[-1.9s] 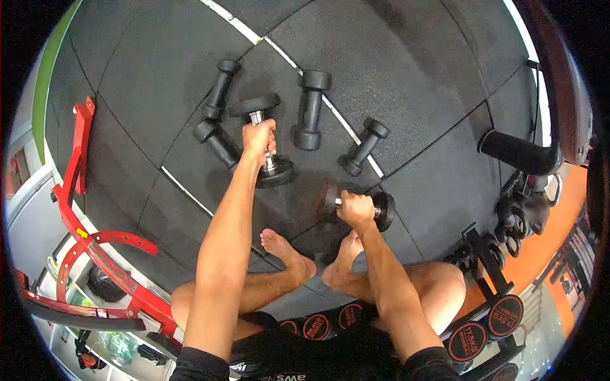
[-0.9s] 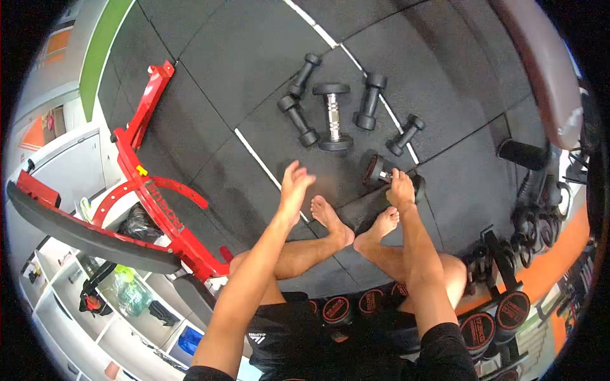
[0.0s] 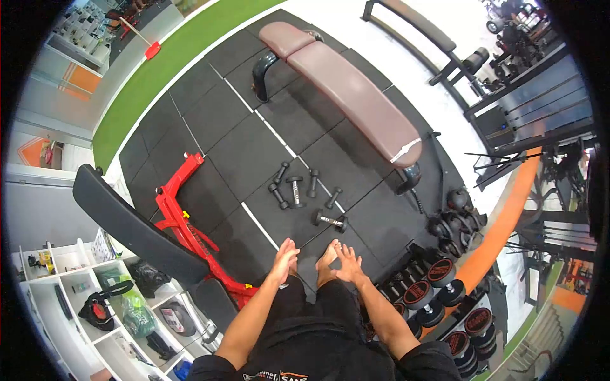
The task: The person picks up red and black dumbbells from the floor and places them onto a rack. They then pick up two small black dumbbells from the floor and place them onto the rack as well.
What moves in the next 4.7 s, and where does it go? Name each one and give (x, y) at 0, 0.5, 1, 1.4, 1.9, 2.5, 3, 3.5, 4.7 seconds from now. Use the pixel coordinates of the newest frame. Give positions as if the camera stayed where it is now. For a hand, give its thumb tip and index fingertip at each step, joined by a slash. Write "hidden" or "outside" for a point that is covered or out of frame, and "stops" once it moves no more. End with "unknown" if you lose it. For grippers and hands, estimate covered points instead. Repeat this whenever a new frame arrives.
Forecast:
left hand: (297, 250)/(288, 239) (280, 262)/(281, 240) (281, 284)/(290, 262) (309, 312)/(322, 288) (336, 376)/(355, 355) outside outside outside unknown
right hand: (333, 274)/(337, 245) (331, 291)/(350, 262) (308, 322)/(337, 301) (317, 353)/(353, 341) outside outside outside outside outside

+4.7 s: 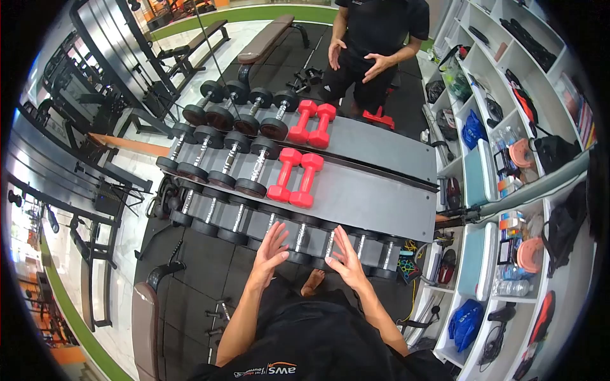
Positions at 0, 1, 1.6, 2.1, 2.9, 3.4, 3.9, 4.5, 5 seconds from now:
right hand: (327, 260)/(341, 227) (278, 198)/(299, 172) (282, 167)/(301, 158) (291, 164)/(316, 166) (301, 165)/(304, 172) (301, 167)/(302, 174) stops

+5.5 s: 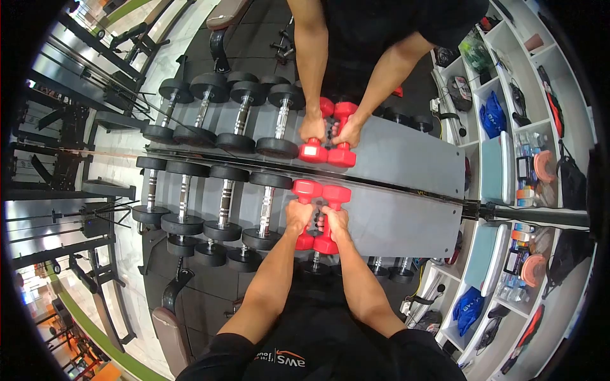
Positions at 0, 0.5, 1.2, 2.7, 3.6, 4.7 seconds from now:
red hex dumbbell: (305, 214) (305, 215) (307, 215) (306, 216) (298, 260) (265, 351)
red hex dumbbell: (331, 220) (330, 220) (335, 220) (339, 220) (339, 221) (334, 244)
left hand: (312, 205)/(310, 209) (313, 205)/(311, 208) (315, 207)/(314, 209) (317, 209)/(315, 207) (314, 254)/(307, 257) (276, 346)/(270, 344)
right hand: (322, 208)/(323, 210) (322, 208)/(322, 212) (326, 209)/(327, 211) (333, 208)/(334, 212) (332, 209)/(334, 212) (322, 236)/(326, 237)

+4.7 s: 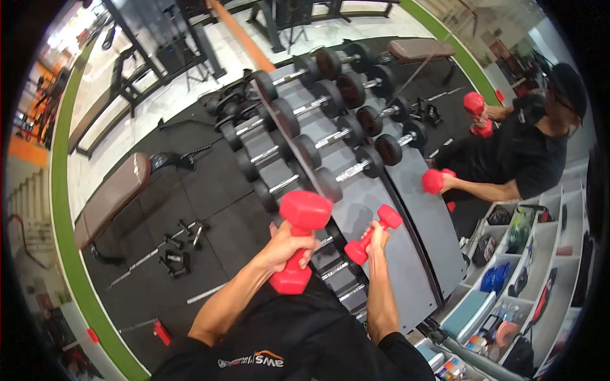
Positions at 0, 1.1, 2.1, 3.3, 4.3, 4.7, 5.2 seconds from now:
red hex dumbbell: (298, 242) (171, 358) (137, 360) (128, 340) (128, 316) (153, 303) (186, 289)
red hex dumbbell: (374, 234) (256, 296) (127, 293) (98, 257) (87, 212) (110, 221) (153, 239)
left hand: (318, 244)/(311, 239) (170, 351)/(168, 350) (132, 352)/(134, 355) (123, 333)/(125, 336) (125, 312)/(127, 316) (149, 299)/(152, 303) (182, 287)/(183, 288)
right hand: (372, 222)/(373, 225) (246, 298)/(251, 294) (135, 301)/(132, 297) (107, 265)/(103, 261) (94, 214)/(92, 216) (115, 225)/(114, 225) (157, 246)/(157, 245)

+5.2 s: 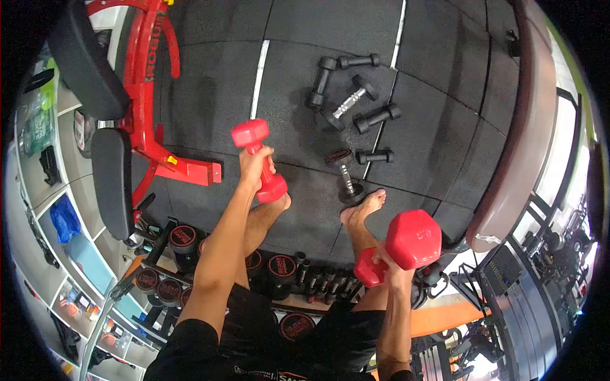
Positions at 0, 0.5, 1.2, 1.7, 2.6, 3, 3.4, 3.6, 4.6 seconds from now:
red hex dumbbell: (259, 161) (274, 124) stops
red hex dumbbell: (396, 251) (373, 217) (390, 196) (417, 127) (420, 115) stops
slim black rubber dumbbell: (358, 61) (358, 61) (358, 61) (358, 61) (358, 61) (358, 61) (358, 61) (359, 60) (349, 24)
left hand: (270, 149)/(267, 151) (284, 117)/(279, 116) (276, 118)/(274, 121) stops
right hand: (378, 251)/(380, 249) (357, 220)/(359, 218) (382, 192)/(381, 195) (413, 118)/(413, 121) (415, 106)/(421, 109) (413, 104)/(424, 107) (390, 75)/(396, 67) (353, 72)/(351, 56) (322, 88)/(325, 77)

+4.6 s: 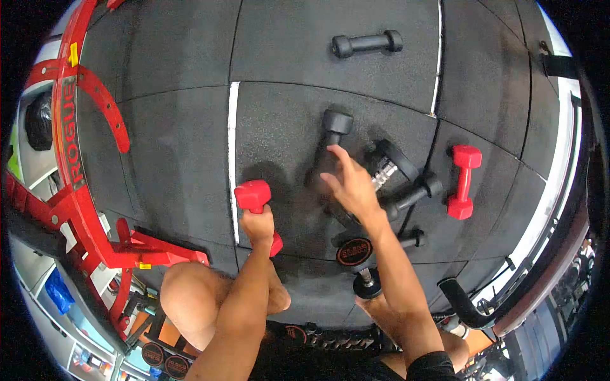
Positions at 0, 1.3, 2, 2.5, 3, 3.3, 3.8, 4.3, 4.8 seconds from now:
large black dumbbell with chrome handle: (379, 179) (379, 179) (313, 136) (348, 166) stops
chrome-handled black dumbbell with orange label: (362, 270) (362, 270) (362, 270) (362, 270) (362, 270) (362, 270) (357, 263) (326, 262) (326, 262)
medium black rubber dumbbell: (328, 150) (237, 111) stops
small black rubber dumbbell: (407, 241) (407, 241) (407, 241) (402, 244) (402, 261) (428, 252) (413, 253) stops
left hand: (265, 205)/(257, 207) (263, 205)/(256, 207) (264, 206)/(257, 207) (258, 203)/(251, 204) (261, 206)/(256, 208) (261, 205)/(257, 208) (264, 205)/(257, 208) (273, 275)/(253, 259) outside
right hand: (329, 174)/(333, 153) (377, 193)/(376, 178) (306, 137)/(309, 137) (411, 237)/(421, 237) (400, 256)/(417, 263) (423, 250)/(443, 249) (364, 278)/(373, 265) (361, 303)/(368, 285) outside

